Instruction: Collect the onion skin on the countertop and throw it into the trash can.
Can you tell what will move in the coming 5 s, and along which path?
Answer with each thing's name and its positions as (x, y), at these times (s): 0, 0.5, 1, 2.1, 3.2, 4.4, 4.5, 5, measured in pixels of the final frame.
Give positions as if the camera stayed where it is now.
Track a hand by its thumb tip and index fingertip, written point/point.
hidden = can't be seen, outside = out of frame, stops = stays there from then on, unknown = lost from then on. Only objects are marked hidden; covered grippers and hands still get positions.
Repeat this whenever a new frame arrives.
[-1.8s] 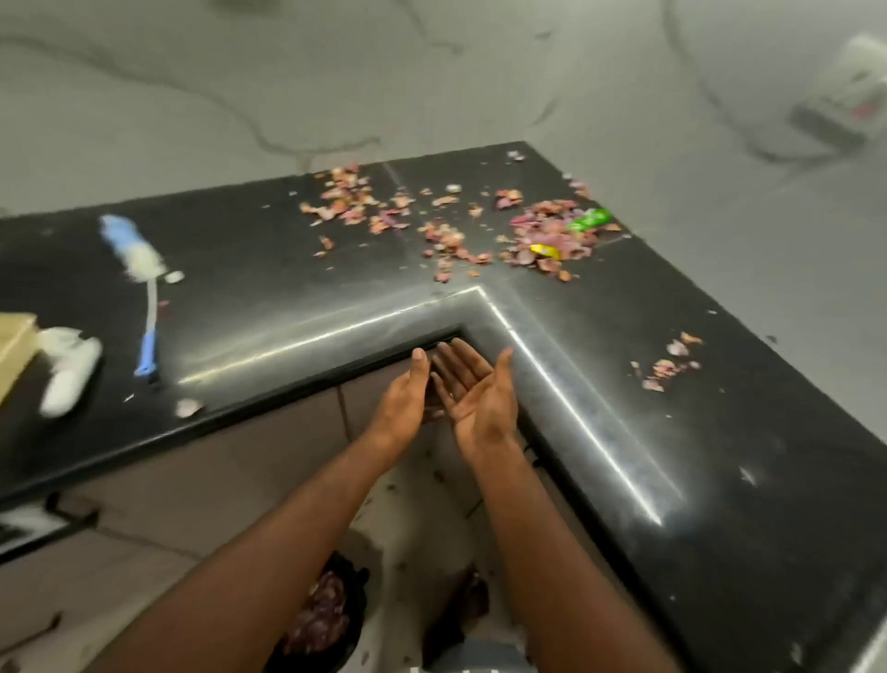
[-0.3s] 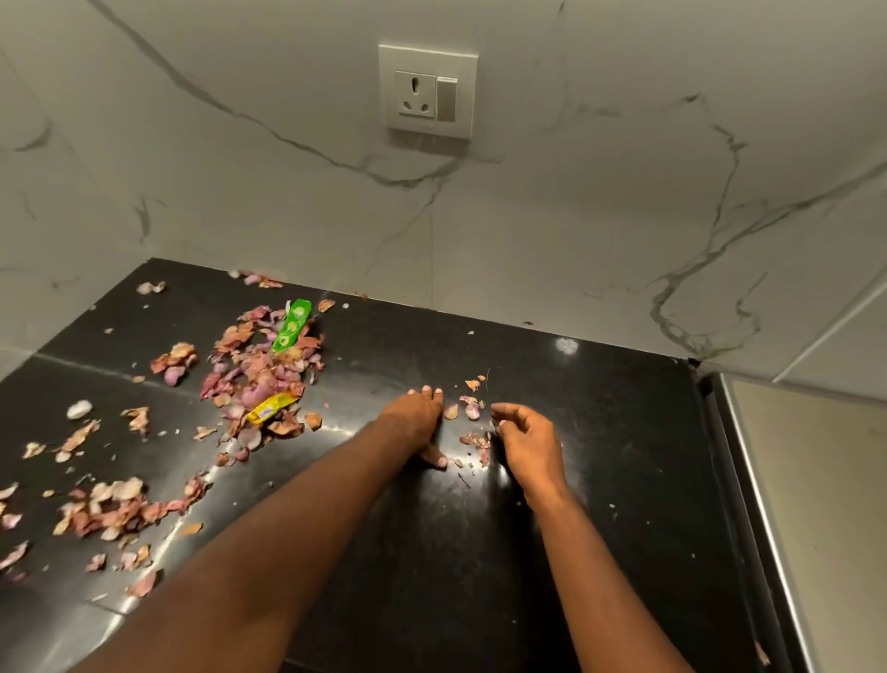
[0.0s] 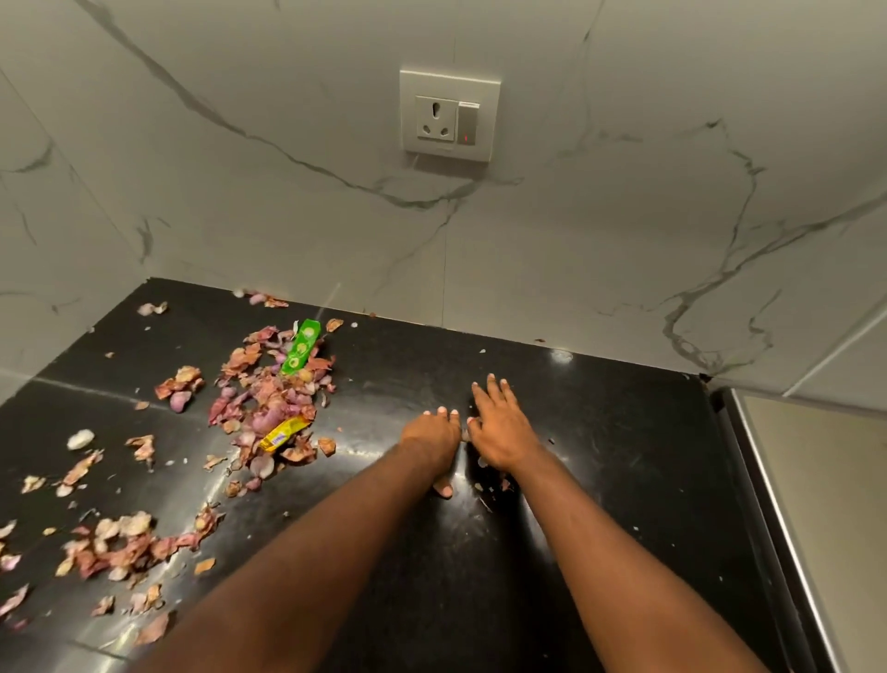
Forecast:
small bunch of onion skins: (485, 465) (467, 449) (483, 462) (491, 467) (492, 468) (477, 465) stops
right hand: (471, 416)/(478, 383) (482, 471)/(462, 461) (501, 471)/(499, 429) (518, 465)/(506, 430) (523, 481)/(532, 449) (528, 471)/(513, 431) (516, 484)/(494, 435) (505, 486)/(489, 436)

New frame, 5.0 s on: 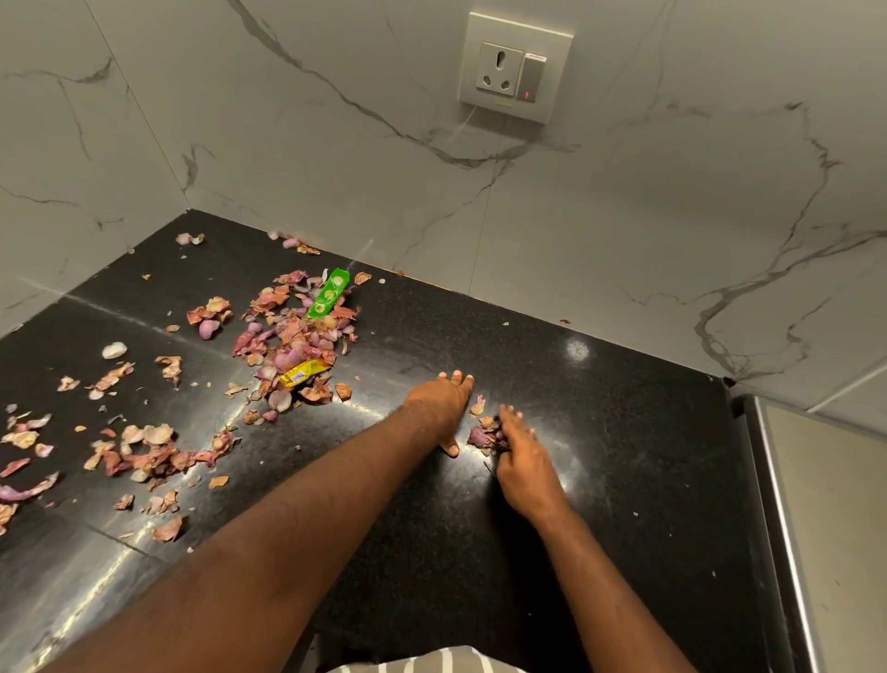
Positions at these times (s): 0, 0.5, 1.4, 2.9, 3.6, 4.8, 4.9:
small bunch of onion skins: (486, 434) hidden hidden (577, 449) (568, 452) outside outside
left hand: (452, 454)/(467, 368) (458, 452)/(452, 362) (458, 450)/(456, 364) (495, 441)/(522, 429) (507, 470)/(511, 464) outside outside
right hand: (511, 454)/(502, 405) (462, 417)/(469, 381) (497, 471)/(486, 468) (573, 458)/(575, 445) (566, 461)/(565, 446) outside outside

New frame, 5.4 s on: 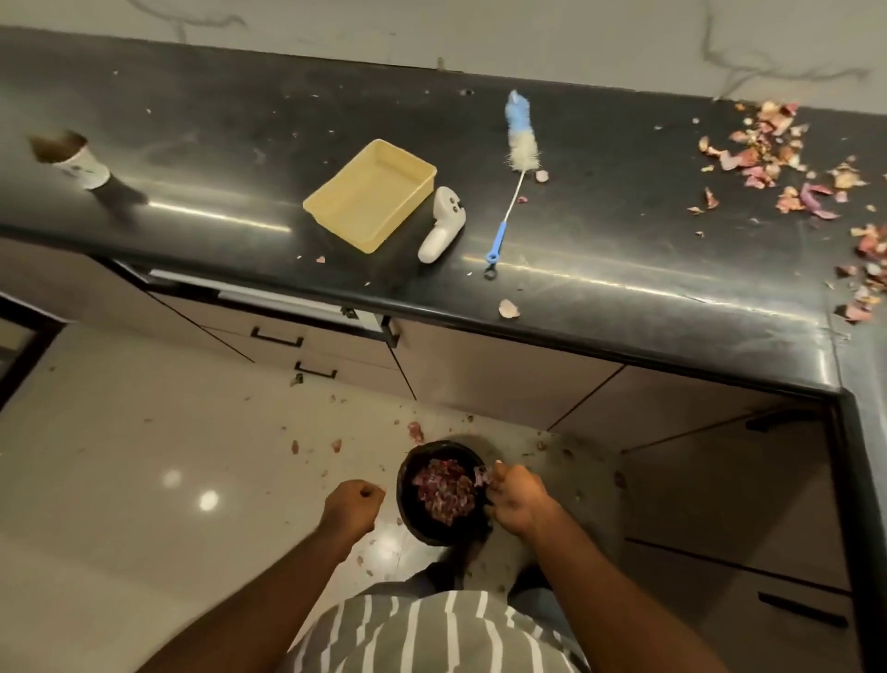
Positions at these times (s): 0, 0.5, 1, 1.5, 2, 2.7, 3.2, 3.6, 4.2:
larger pile of pink onion skins: (783, 169) (783, 169) (783, 169) (783, 169) (783, 169) (779, 194) (791, 210) (809, 193) (818, 161)
left hand: (378, 493)/(373, 511) (431, 463)/(431, 479) (679, 460)/(670, 451) outside (865, 268)/(881, 255) (730, 163)/(681, 140) (780, 196)/(802, 176) (839, 349)/(886, 345) (858, 299)/outside
right hand: (495, 473)/(482, 475) (496, 471)/(485, 458) (712, 434)/(661, 421) outside outside outside (854, 232)/outside outside outside

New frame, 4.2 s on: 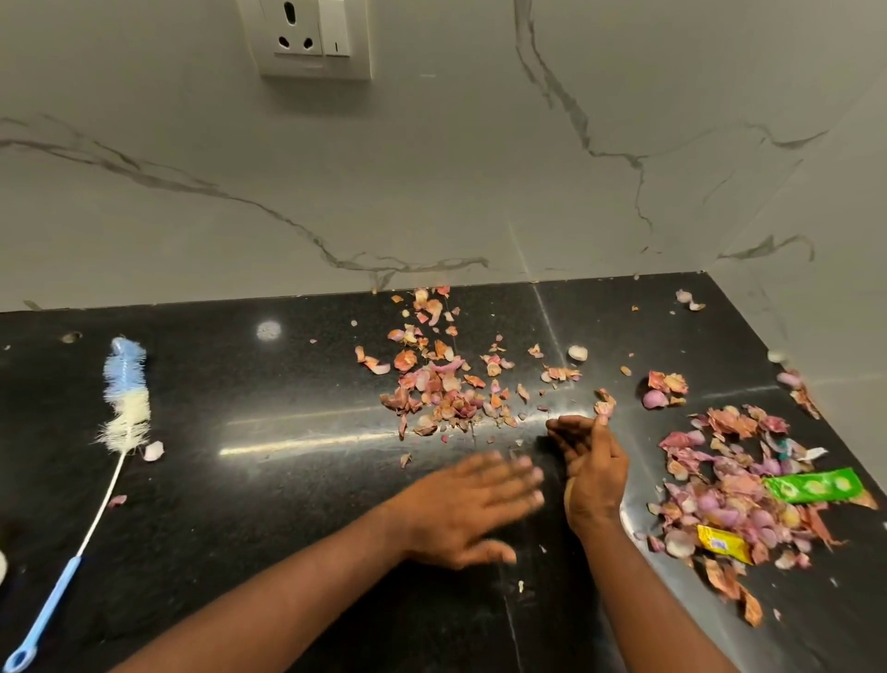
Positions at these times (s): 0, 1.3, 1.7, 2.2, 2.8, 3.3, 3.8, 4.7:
larger pile of pink onion skins: (441, 383) (429, 377) (430, 366) (437, 376) (434, 380) (428, 376) stops
left hand: (512, 546)/(539, 487) (526, 522)/(540, 461) (489, 412)/(486, 380) (413, 403)/(421, 366) (413, 378)/(414, 373) (349, 369)/(376, 386) (310, 361)/(357, 379) (322, 365)/(360, 387)
right hand: (602, 416)/(566, 418) (600, 419)/(563, 423) (599, 419)/(563, 423) (597, 421)/(562, 423) (595, 420)/(559, 422) (585, 419)/(555, 419) (350, 508)/(349, 468) (534, 354)/(551, 335)

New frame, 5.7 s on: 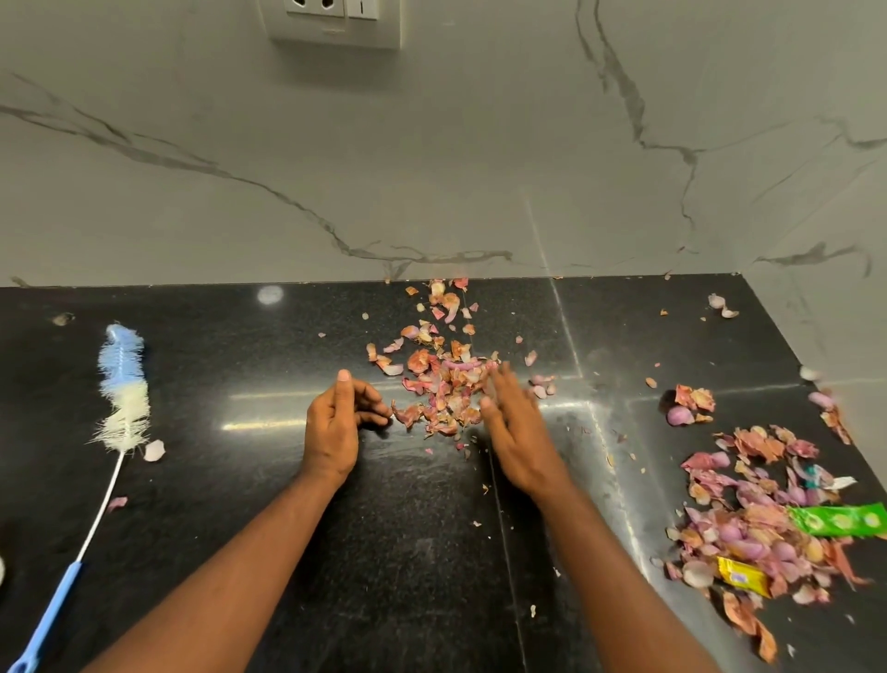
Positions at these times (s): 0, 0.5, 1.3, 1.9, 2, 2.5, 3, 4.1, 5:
larger pile of pink onion skins: (446, 379) (448, 386) (448, 386) (448, 386) (449, 386) (445, 384) (445, 388) (445, 388) (454, 400)
left hand: (342, 372)/(376, 396) (343, 374)/(376, 397) (343, 374)/(375, 398) (345, 375)/(377, 399) (345, 375)/(377, 399) (346, 375)/(377, 399) (346, 375)/(378, 400) (380, 389)/(390, 392) (450, 293)/(442, 270)
right hand: (485, 397)/(493, 365) (547, 387)/(545, 379) (549, 410)/(551, 395) (544, 419)/(536, 392) (522, 421)/(508, 401) (519, 419)/(514, 387) (525, 398)/(555, 347) (520, 358)/(512, 331) (519, 355)/(506, 341)

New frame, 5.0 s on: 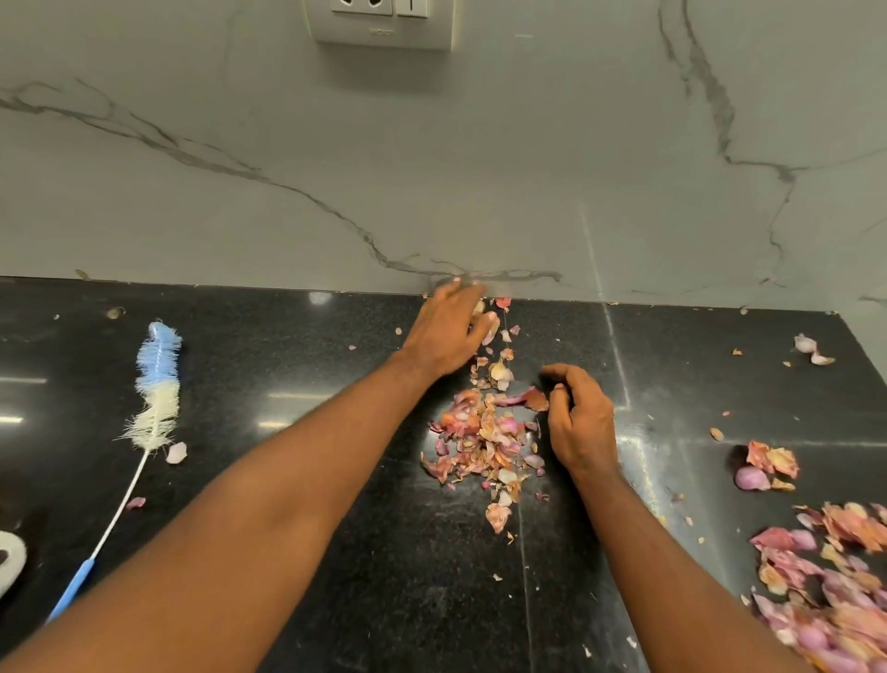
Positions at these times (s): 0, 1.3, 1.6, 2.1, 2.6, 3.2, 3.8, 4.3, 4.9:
larger pile of pink onion skins: (484, 432) (486, 426) (485, 425) (493, 439) (478, 446) (472, 456) (472, 456) (463, 456) (413, 428)
left hand: (489, 314)/(483, 288) (514, 311)/(516, 308) (505, 310)/(509, 301) (492, 386)/(513, 377) (465, 384)/(461, 351) (392, 361)/(425, 376) (397, 363)/(426, 386) (425, 379)/(452, 373) (369, 356)/(412, 358)
right hand: (561, 389)/(547, 372) (569, 387)/(550, 372) (569, 387)/(550, 372) (549, 383)/(548, 353) (488, 369)/(493, 340) (477, 352)/(469, 341) (461, 348)/(462, 351) (493, 426)/(482, 399) (396, 443)/(401, 410)

